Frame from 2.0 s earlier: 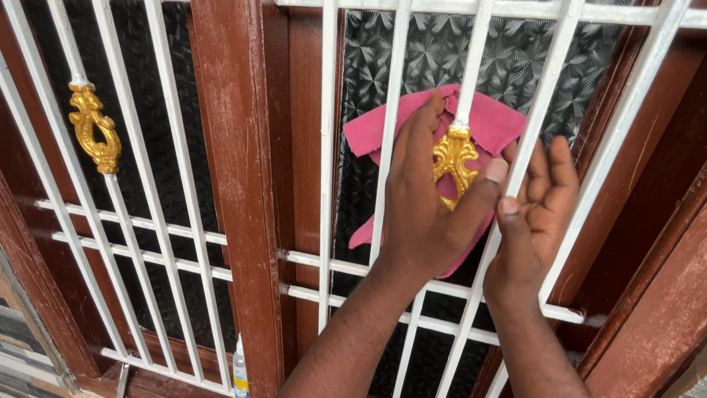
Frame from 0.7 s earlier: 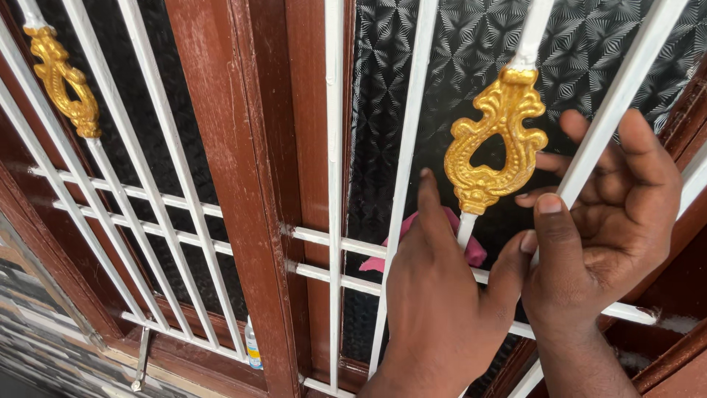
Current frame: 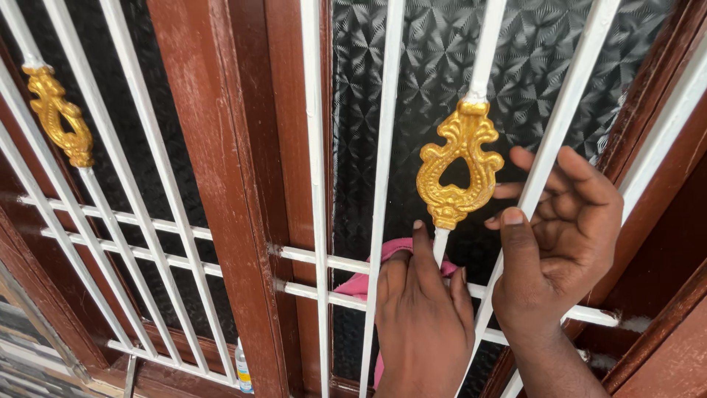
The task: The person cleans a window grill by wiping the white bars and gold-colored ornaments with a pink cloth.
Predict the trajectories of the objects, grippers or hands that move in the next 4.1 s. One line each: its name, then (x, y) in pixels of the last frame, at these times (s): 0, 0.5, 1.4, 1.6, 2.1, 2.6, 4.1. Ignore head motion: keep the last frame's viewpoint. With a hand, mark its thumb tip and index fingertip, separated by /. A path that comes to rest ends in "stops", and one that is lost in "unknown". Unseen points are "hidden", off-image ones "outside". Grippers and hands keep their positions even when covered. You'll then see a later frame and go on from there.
pink cloth: (389, 265) (386, 255) (378, 269) (376, 272) (393, 248) (364, 198) (419, 51)
left hand: (460, 275)/(414, 231) (467, 277)/(418, 232) (469, 289)/(410, 240) (463, 289)/(409, 244) (463, 289)/(413, 247) (446, 224)/(402, 162) (635, 94)/outside
right hand: (515, 198)/(567, 157) (518, 202)/(565, 166) (521, 208)/(566, 166) (519, 209)/(566, 162) (518, 205)/(565, 161) (519, 215)/(551, 169) (503, 237)/(513, 196)

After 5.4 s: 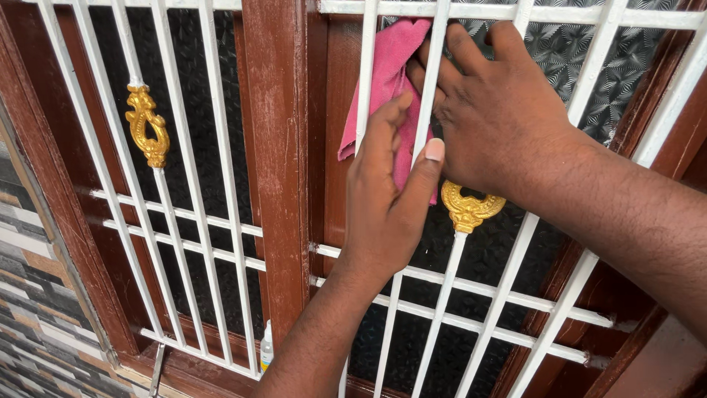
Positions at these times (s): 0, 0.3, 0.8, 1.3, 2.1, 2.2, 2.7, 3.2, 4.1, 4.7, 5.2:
pink cloth: (387, 77) (388, 71) (382, 150) (394, 225) (482, 102) (484, 102) (494, 133) (506, 152) (501, 137) (510, 166) (486, 134)
left hand: (433, 147)/(406, 96) (443, 127)/(407, 82) (437, 198)/(392, 164) (450, 250)/(408, 243) (425, 49)/(455, 24) (422, 52)/(461, 27) (418, 31)/(493, 65) (417, 20)/(511, 61) (430, 96)/(445, 123) (425, 112)/(427, 146) (422, 112)/(429, 147)
right hand: (429, 145)/(433, 60) (433, 122)/(455, 95) (607, 96)/(609, 81) (620, 120)/(676, 58) (626, 127)/(651, 93) (624, 124)/(647, 93) (546, 161)/(562, 132) (526, 172)/(540, 159) (524, 141)/(592, 121) (502, 144)/(567, 149) (507, 149)/(521, 119)

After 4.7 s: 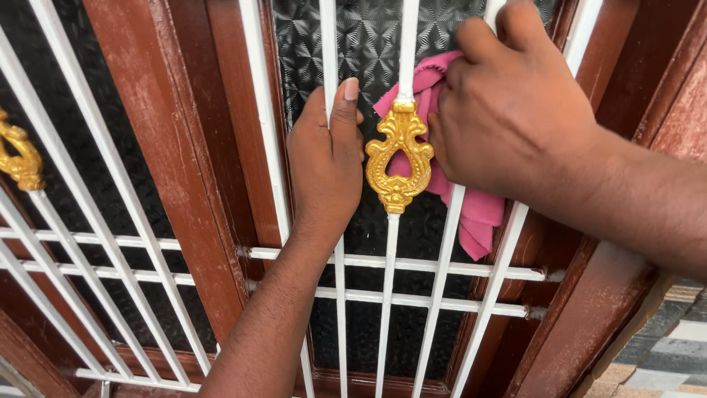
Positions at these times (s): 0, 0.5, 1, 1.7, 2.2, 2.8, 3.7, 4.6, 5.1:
pink cloth: (442, 138) (415, 106) (426, 145) (438, 138) (436, 144) (434, 156) (421, 163) (413, 127) (594, 165)
left hand: (347, 90)/(357, 126) (344, 89)/(359, 126) (350, 86)/(359, 125) (358, 85)/(363, 130) (360, 87)/(367, 127) (367, 91)/(373, 131) (352, 113)/(365, 146) (379, 127)/(361, 151) (380, 130)/(362, 152)
right hand: (431, 116)/(493, 115) (437, 120)/(447, 87) (449, 137)/(453, 113) (467, 132)/(474, 113) (471, 135)/(474, 107) (470, 136)/(470, 113) (452, 132)/(440, 107) (454, 106)/(447, 104) (579, 109)/(585, 105)

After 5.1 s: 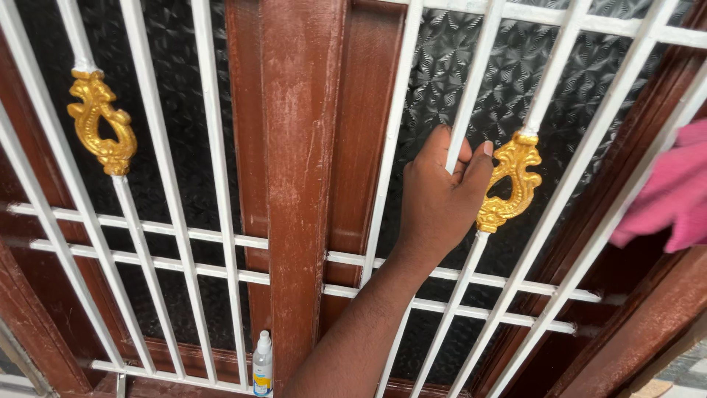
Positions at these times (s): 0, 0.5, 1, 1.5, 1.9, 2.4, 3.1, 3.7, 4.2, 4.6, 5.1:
pink cloth: (668, 193) (638, 166) (641, 192) (658, 168) (656, 150) (607, 221) (600, 197) (658, 126) (563, 265) (582, 285) (553, 259)
left hand: (491, 150)/(472, 166) (483, 153)/(464, 167) (480, 154)/(462, 170) (483, 155)/(467, 169) (481, 157)/(466, 169) (480, 156)/(464, 168) (479, 158)/(463, 170) (483, 155)/(467, 167) (480, 157)/(459, 172) (491, 151)/(469, 166) (484, 161)/(467, 173)
right hand: (660, 150)/(665, 148) (703, 147)/(693, 128) (669, 174)/(675, 169) outside/(667, 112) outside/(643, 119) (698, 165)/(592, 176) (661, 162)/(608, 158) outside/(679, 67) (575, 233)/(558, 240) (620, 266)/(588, 256) (590, 241)/(555, 234)

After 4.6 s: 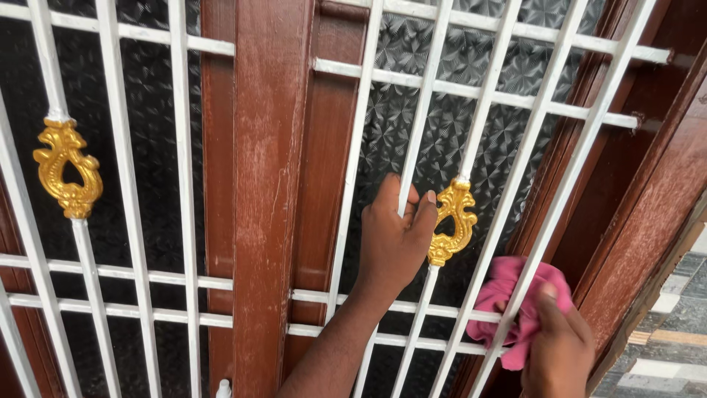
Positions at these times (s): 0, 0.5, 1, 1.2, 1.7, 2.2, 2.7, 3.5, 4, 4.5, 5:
pink cloth: (517, 307) (489, 285) (519, 154) (494, 219) (458, 292) (478, 185) (450, 275) (452, 195) (452, 185) (421, 146) (442, 189)
left hand: (432, 197)/(416, 210) (428, 205)/(415, 215) (425, 208)/(412, 215) (426, 207)/(413, 214) (427, 206)/(413, 214) (425, 206)/(413, 214) (426, 206)/(412, 212) (400, 193)/(429, 198) (400, 181)/(418, 160) (432, 154)/(423, 115) (422, 189)/(432, 187)
right hand: (543, 289)/(519, 282) (512, 268)/(490, 264) (553, 141)/(523, 125) (514, 204)/(482, 230) (484, 242)/(469, 289) (521, 157)/(496, 171) (533, 211)/(460, 232) (516, 149)/(452, 149) (544, 165)/(493, 153) (434, 215)/(465, 176) (419, 216)/(471, 177)

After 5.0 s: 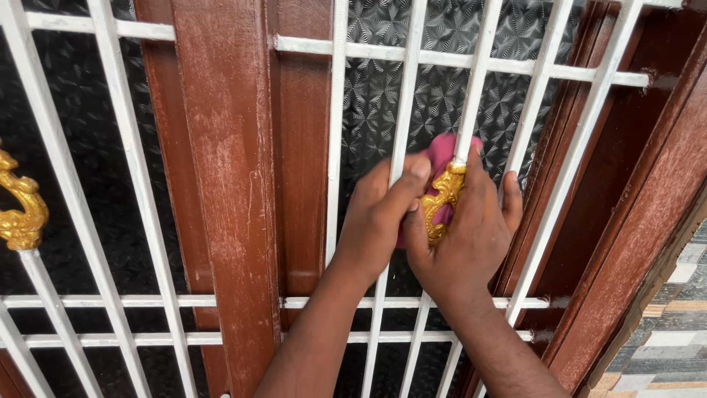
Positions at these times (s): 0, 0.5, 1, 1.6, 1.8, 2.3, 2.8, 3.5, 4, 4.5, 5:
pink cloth: (444, 166) (466, 168) (449, 190) (460, 163) (436, 149) (379, 127) (381, 134) (385, 115) (366, 217) (383, 257) (334, 299)
left hand: (421, 168)/(431, 164) (402, 124)/(450, 136) (408, 133)/(448, 160) (411, 136)/(435, 142) (427, 145)/(427, 123) (453, 175)/(365, 121) (433, 170)/(394, 125) (442, 156)/(382, 100) (436, 250)/(357, 211) (425, 283)/(371, 256) (380, 308)/(313, 293)
right hand: (419, 199)/(478, 149) (418, 206)/(474, 160) (414, 197)/(467, 184) (403, 198)/(477, 143) (433, 150)/(480, 110) (440, 126)/(457, 85) (431, 135)/(456, 85) (437, 133)/(458, 99) (433, 137)/(463, 91) (432, 140)/(466, 92) (434, 139)/(468, 89)

